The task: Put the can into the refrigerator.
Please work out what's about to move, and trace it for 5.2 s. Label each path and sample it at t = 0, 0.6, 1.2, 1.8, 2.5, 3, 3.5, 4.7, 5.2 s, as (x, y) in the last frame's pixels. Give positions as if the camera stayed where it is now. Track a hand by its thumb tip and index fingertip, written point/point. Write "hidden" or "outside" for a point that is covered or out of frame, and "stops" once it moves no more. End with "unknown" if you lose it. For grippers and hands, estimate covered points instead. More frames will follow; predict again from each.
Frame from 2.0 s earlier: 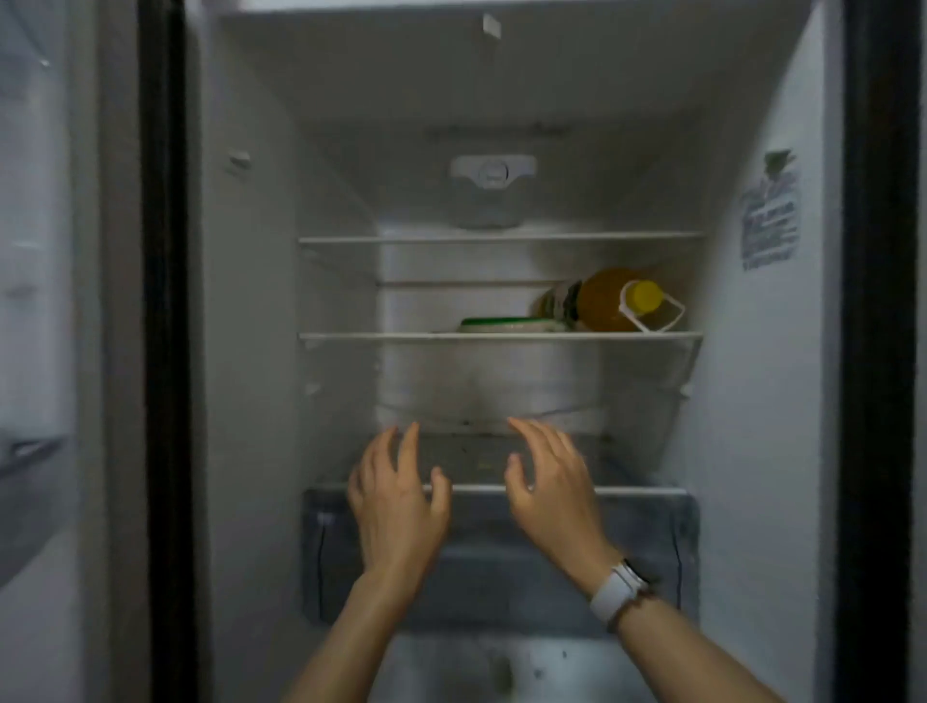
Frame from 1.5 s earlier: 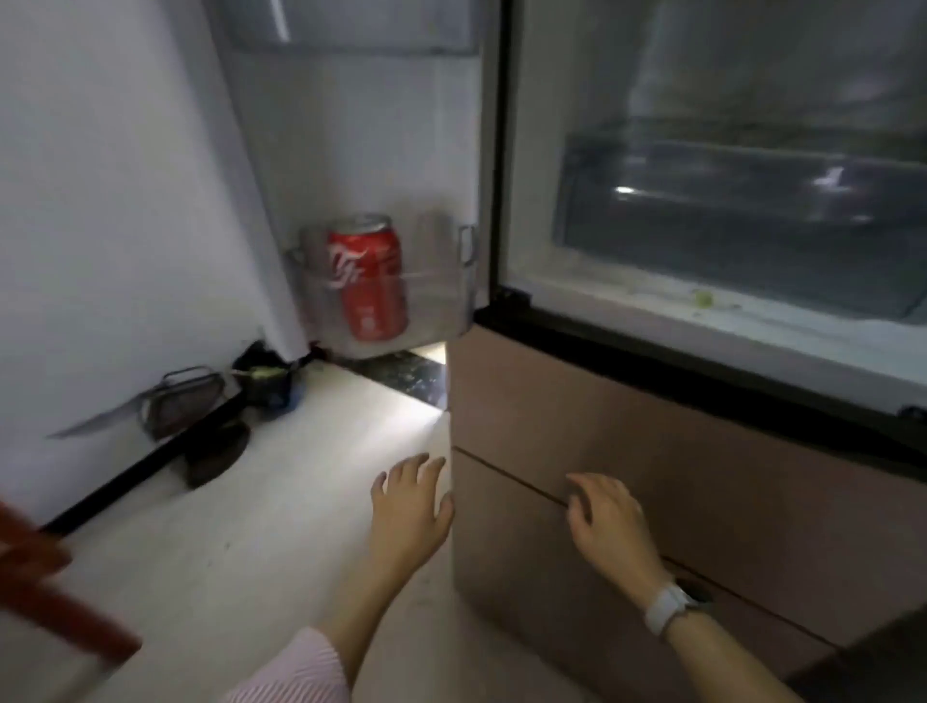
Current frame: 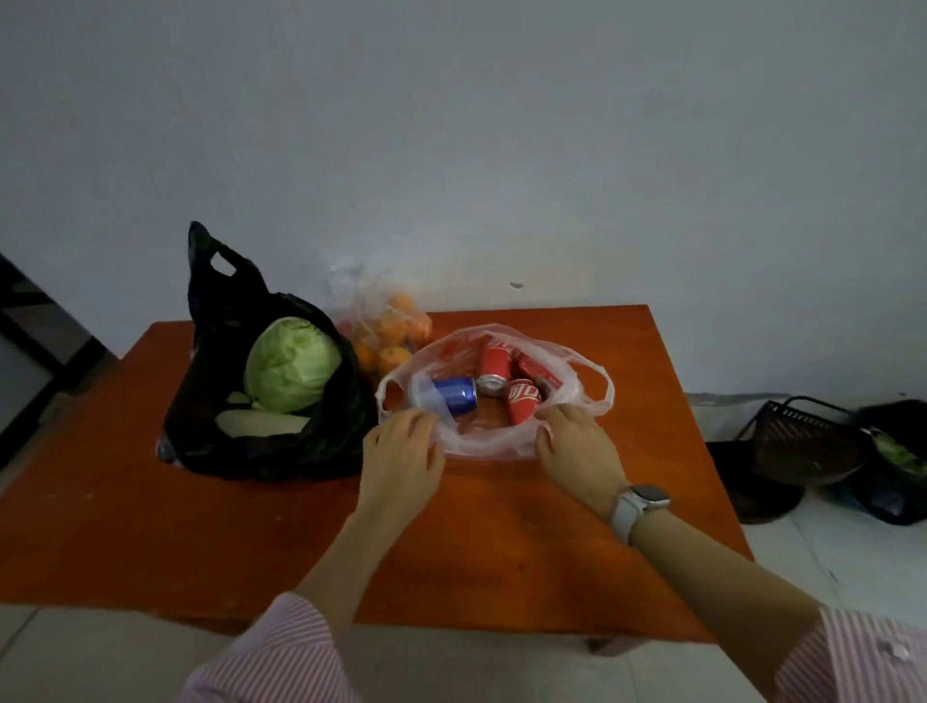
blue soda can: (449, 396) (456, 389) (465, 343) outside hidden hidden hidden hidden hidden
red cola can: (524, 403) (515, 391) (528, 346) outside hidden hidden hidden hidden hidden
left hand: (430, 450)/(431, 427) (464, 409)/(461, 365) (485, 361)/(471, 318) outside unknown
right hand: (542, 425)/(537, 415) (497, 405)/(535, 379) (508, 367)/(551, 327) outside unknown

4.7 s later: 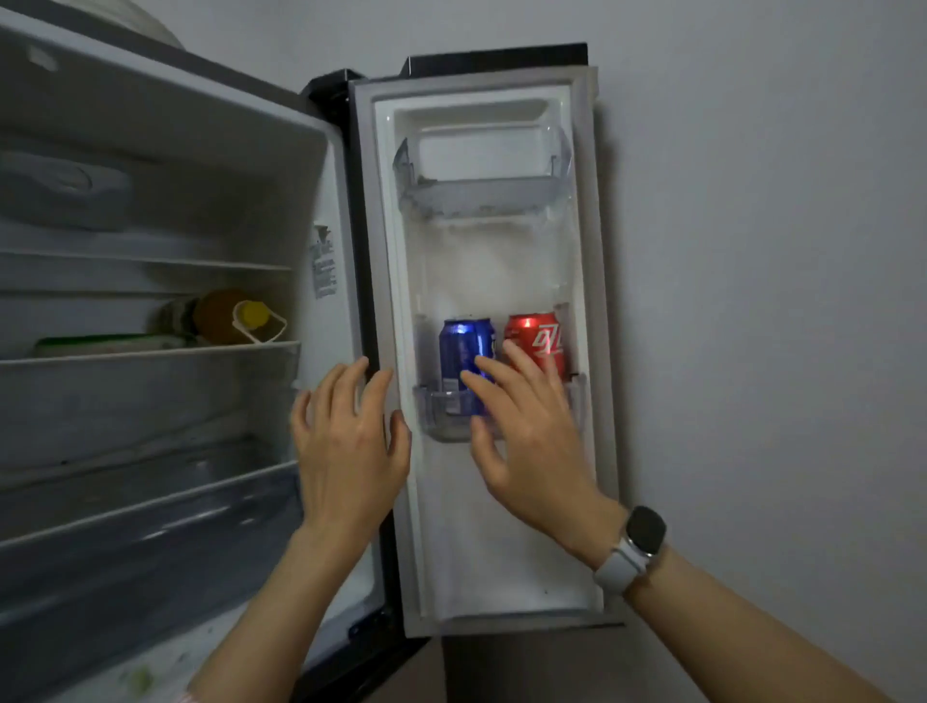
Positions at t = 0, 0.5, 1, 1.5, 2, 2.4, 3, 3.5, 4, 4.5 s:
right hand: (478, 416)/(468, 373) outside unknown

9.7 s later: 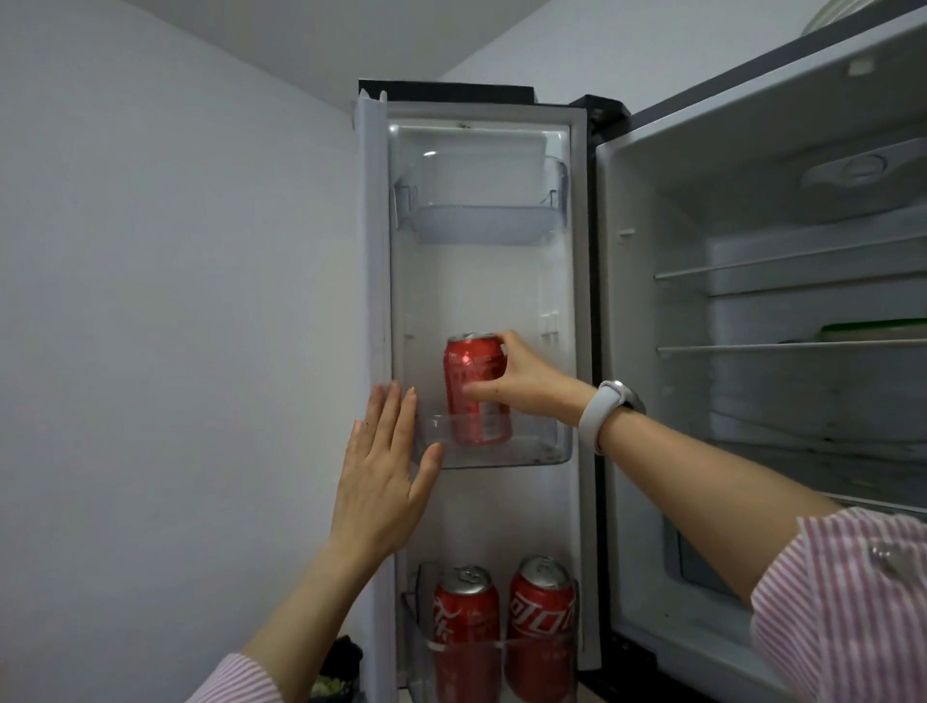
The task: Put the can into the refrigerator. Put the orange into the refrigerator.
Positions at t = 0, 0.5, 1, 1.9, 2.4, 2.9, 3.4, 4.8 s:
red cola can: (477, 390) (496, 418) (496, 418) hidden hidden hidden hidden hidden
left hand: (441, 445)/(403, 384) (432, 459)/(400, 390) outside outside outside outside outside outside
right hand: (457, 393)/(473, 343) (471, 383)/(467, 350) outside/(468, 676) outside outside outside outside outside

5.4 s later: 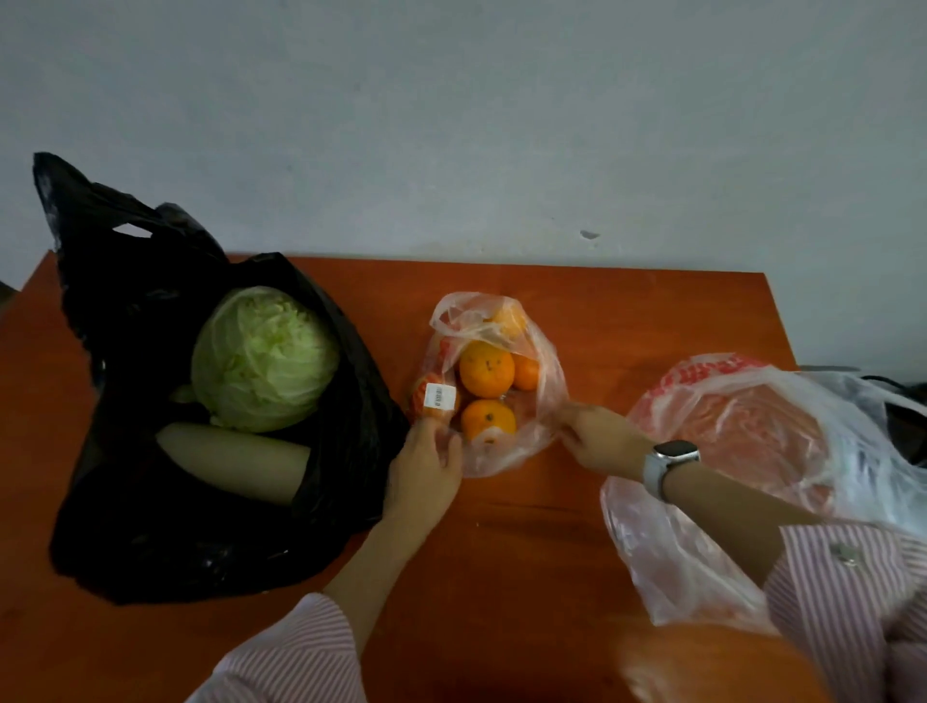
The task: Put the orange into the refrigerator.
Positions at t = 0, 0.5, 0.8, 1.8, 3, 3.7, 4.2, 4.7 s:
orange: (488, 422) (488, 422) (489, 417) (419, 424) hidden hidden hidden hidden
orange: (487, 368) (487, 368) (484, 363) (532, 393) hidden hidden hidden hidden
left hand: (460, 436)/(454, 429) (479, 488)/(473, 496) (501, 449)/(474, 410) (448, 445)/(402, 380) unknown
right hand: (562, 428)/(539, 412) (527, 360)/(528, 319) (489, 380)/(498, 329) (513, 409)/(548, 352) unknown

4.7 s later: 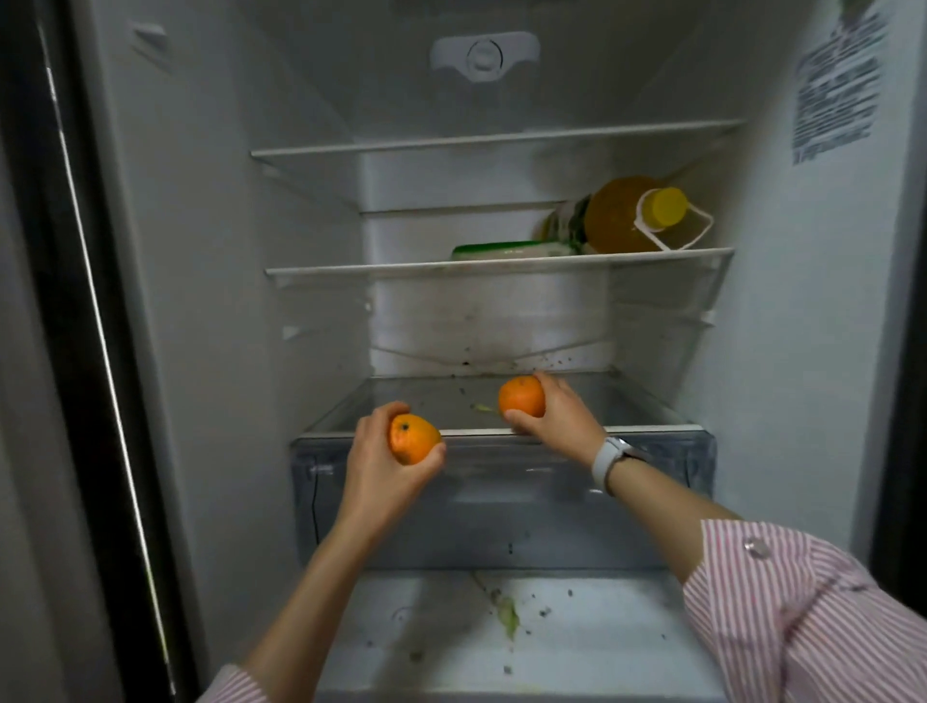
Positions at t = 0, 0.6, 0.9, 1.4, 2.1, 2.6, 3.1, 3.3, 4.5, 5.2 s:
orange: (414, 439) (403, 459) (398, 435) (402, 387) (418, 422) (421, 514) (433, 530) (436, 529) (422, 641) hidden
orange: (523, 399) (524, 405) (524, 405) (524, 405) (524, 403) (530, 534) (514, 523) (514, 522) (539, 640) hidden
clear plastic fridge drawer: (500, 500) (500, 500) (493, 514) (494, 594) (506, 588) (506, 588) (506, 588) (506, 588) (506, 588) hidden
left hand: (441, 445)/(413, 405) (434, 469)/(404, 424) (426, 441)/(395, 397) (430, 395)/(400, 348) (458, 432)/(439, 395) (434, 535)/(453, 507) (438, 539)/(441, 496) (439, 542)/(441, 485) outside unknown
right hand: (503, 413)/(529, 376) (533, 497)/(531, 447) (538, 490)/(530, 454) (531, 518)/(525, 490) (508, 413)/(518, 384) (519, 542)/(503, 534) (512, 542)/(495, 491) (511, 538)/(493, 482) outside unknown

